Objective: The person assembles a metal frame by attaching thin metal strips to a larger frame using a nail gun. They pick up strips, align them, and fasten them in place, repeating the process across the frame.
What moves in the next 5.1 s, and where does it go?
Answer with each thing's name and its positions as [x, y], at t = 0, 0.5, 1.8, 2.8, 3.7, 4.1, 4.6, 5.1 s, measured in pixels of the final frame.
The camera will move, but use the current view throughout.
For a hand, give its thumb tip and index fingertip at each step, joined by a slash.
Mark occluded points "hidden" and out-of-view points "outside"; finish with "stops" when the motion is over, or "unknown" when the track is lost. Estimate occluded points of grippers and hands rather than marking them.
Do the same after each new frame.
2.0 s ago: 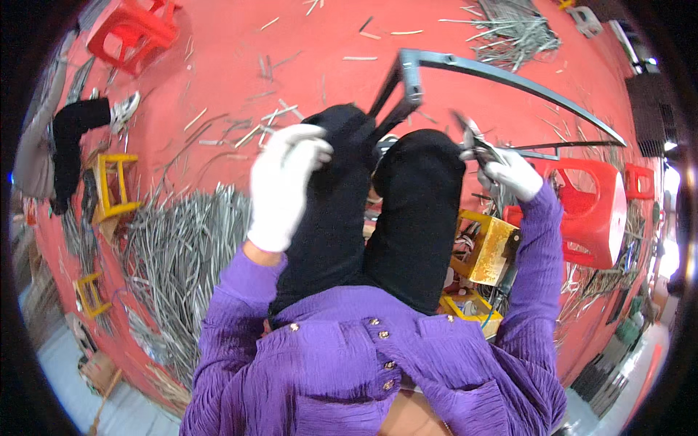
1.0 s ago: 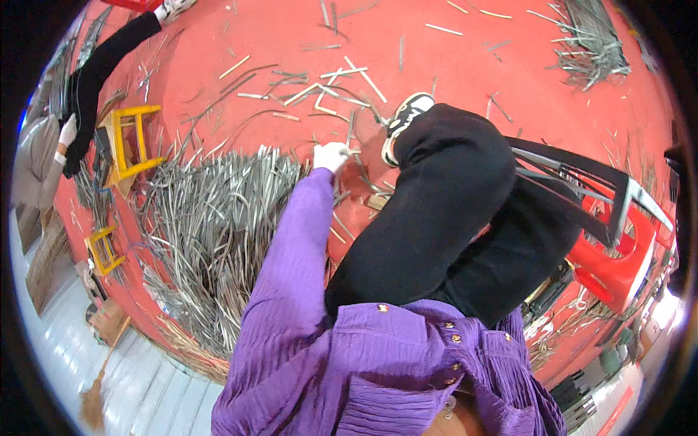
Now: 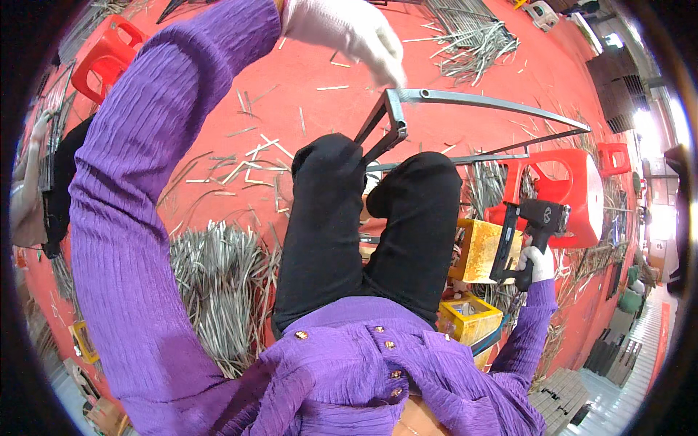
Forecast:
dark metal frame: [469, 129] [469, 129] [460, 129] [469, 127] [451, 71] [375, 97] [345, 84] [345, 84]
black pneumatic nail gun: [532, 234] [496, 256] [547, 166] [548, 187] [501, 268] stops
single gray strip: hidden hidden [303, 89] [327, 82] hidden hidden hidden hidden
left hand: [382, 57]/[390, 55] [220, 219]/[218, 218] [392, 71]/[380, 75] [396, 89]/[393, 92] [385, 57]/[384, 77] [320, 153]/[319, 140] [278, 342]/[278, 341] [228, 341]/[215, 347]
right hand: [526, 249]/[528, 242] [490, 268]/[491, 269] [555, 236]/[549, 207] [557, 223]/[546, 216] [504, 91]/[463, 67] [382, 164]/[380, 166] [380, 182]/[380, 180] [445, 157]/[441, 155]

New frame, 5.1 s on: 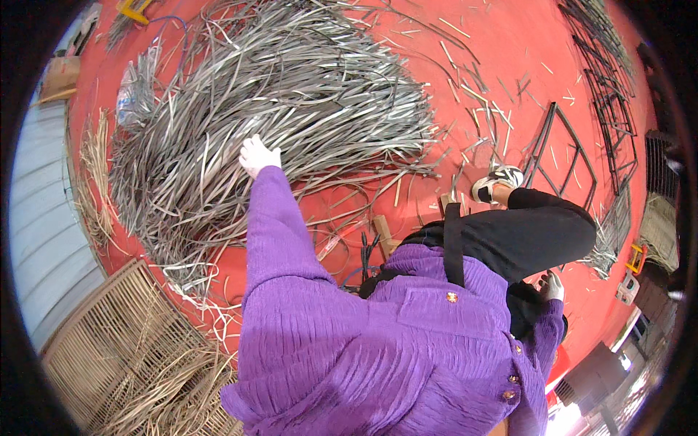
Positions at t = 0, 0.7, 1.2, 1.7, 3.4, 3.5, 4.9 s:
bundle of gray strips: [267, 140] [293, 155] [248, 137] hidden [587, 222] [582, 220] [586, 272]
left hand: [276, 151]/[257, 140] [292, 173]/[284, 171] [237, 163]/[232, 165] [49, 158]/[51, 159] [554, 211]/[558, 200] [538, 207]/[543, 196] [579, 282]/[564, 283]
right hand: [548, 272]/[545, 268] [547, 270]/[544, 266] [537, 250]/[535, 244] [579, 230]/[575, 224] [625, 231]/[621, 225] [622, 231]/[618, 226] [600, 301]/[602, 272]

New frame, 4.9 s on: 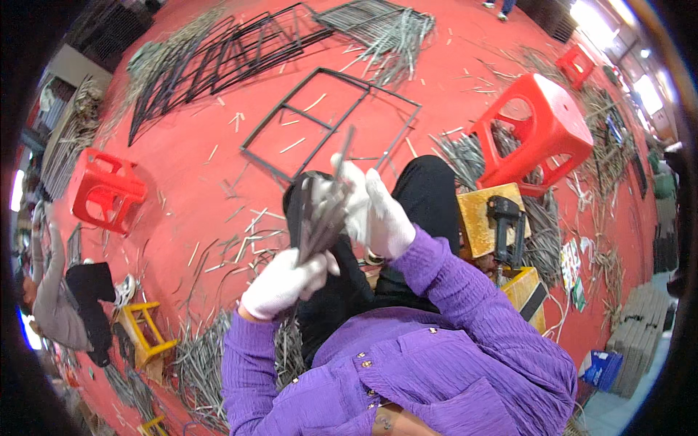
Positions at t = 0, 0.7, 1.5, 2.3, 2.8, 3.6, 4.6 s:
black pneumatic nail gun: [506, 227] [506, 227] [506, 220] [527, 222] [408, 201] [389, 219] [398, 202]
bundle of gray strips: [316, 231] [336, 263] [123, 274] [317, 196] [316, 198] [316, 202] [309, 200]
left hand: [320, 256]/[330, 268] [348, 281]/[352, 280] [96, 150]/[104, 138] [353, 196]/[349, 200] [352, 197]/[347, 199] [351, 199]/[346, 200] [338, 194]/[338, 196]
right hand: [355, 183]/[331, 165] [380, 217]/[359, 162] [492, 222]/[495, 216] [509, 236]/[514, 234] [406, 214]/[410, 215] [390, 230]/[390, 217] [397, 216]/[403, 194]

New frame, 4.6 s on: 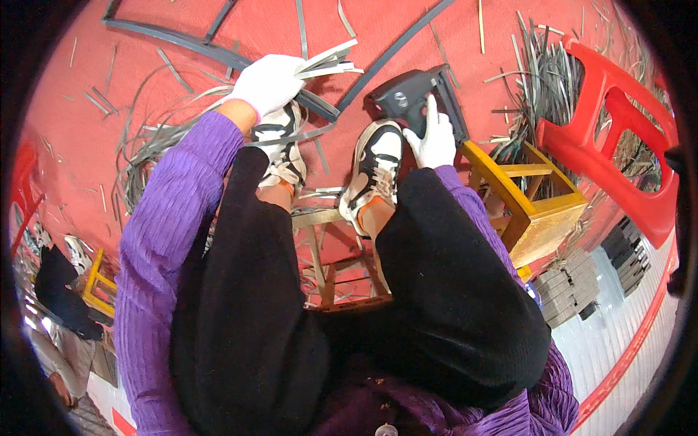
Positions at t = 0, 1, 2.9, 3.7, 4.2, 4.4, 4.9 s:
black pneumatic nail gun: [420, 100] [439, 87] [426, 120] [397, 134] [394, 131] [395, 133] [422, 117]
bundle of gray strips: [240, 92] [297, 124] [258, 87] [255, 88] [271, 83] [276, 84] [280, 82]
left hand: [303, 75]/[302, 73] [352, 103]/[355, 131] [345, 83]/[337, 82] [348, 83]/[336, 78] [349, 44]/[344, 54] [357, 56]/[355, 58] [354, 68]/[353, 65]
right hand: [411, 126]/[435, 93] [379, 97]/[373, 94] [414, 147]/[424, 130] [398, 157]/[402, 128] [395, 152]/[401, 133] [397, 155]/[402, 134] [410, 147]/[415, 138]

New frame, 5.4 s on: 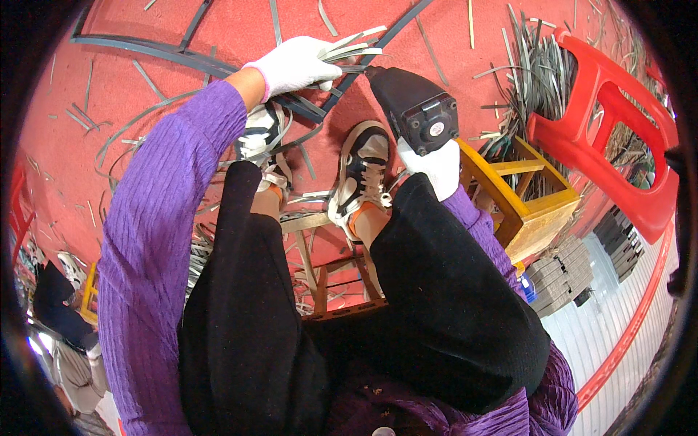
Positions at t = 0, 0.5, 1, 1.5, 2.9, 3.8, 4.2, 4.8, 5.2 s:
black pneumatic nail gun: [413, 110] [413, 116] [412, 122] [396, 127] [412, 110] [411, 106] [422, 108] [420, 96] [428, 94]
bundle of gray strips: [262, 89] [261, 88] [250, 63] [247, 64] [288, 52] [271, 70] [282, 44] [290, 42] [291, 37]
left hand: [337, 74]/[343, 66] [338, 67]/[327, 64] [337, 65]/[325, 60] [338, 62]/[327, 53] [351, 53]/[338, 47] [349, 10]/[348, 22] [357, 40]/[337, 39] [359, 36]/[346, 28] [359, 21]/[351, 11]
right hand: [397, 139]/[405, 132] [398, 143]/[404, 139] [397, 151]/[402, 139] [391, 154]/[397, 128] [399, 143]/[406, 132] [399, 138]/[406, 130] [407, 137]/[410, 132] [405, 126]/[411, 120] [416, 125]/[422, 121]

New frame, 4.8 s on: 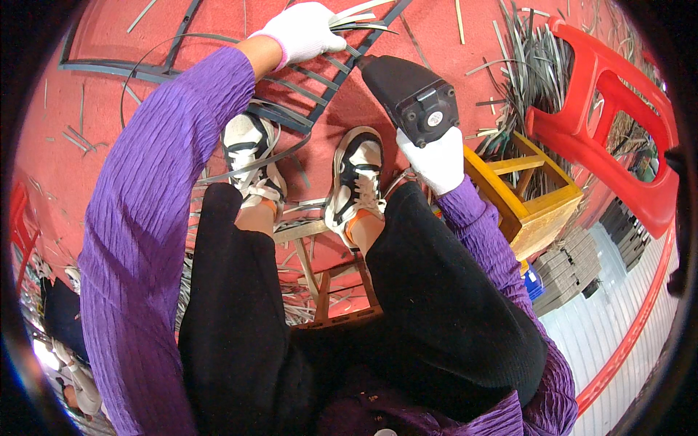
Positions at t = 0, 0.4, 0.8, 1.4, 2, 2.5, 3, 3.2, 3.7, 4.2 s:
dark metal frame: [224, 26] [224, 26] [224, 26] outside [259, 48] stops
black pneumatic nail gun: [409, 99] [417, 96] [431, 103] [420, 82] [435, 109] [385, 149] [335, 164] [338, 161] [340, 160] [333, 161]
bundle of gray strips: [273, 52] [273, 48] [204, 124] [158, 156] [168, 153] [183, 132] [186, 125] [188, 123] [188, 121] [188, 117]
left hand: [343, 41]/[330, 33] [341, 25]/[332, 16] [278, 106]/[276, 102] [209, 134]/[208, 141] [259, 100]/[257, 99] [267, 110]/[262, 104] [278, 108]/[269, 102] [278, 105]/[269, 97] stops
right hand: [394, 131]/[401, 124] [406, 129]/[412, 124] [423, 129]/[425, 124] [419, 115]/[418, 109] [426, 134]/[431, 128] [388, 178]/[392, 149] [360, 186]/[346, 144] [363, 187]/[347, 144] [365, 190]/[349, 144] [353, 179]/[347, 144]

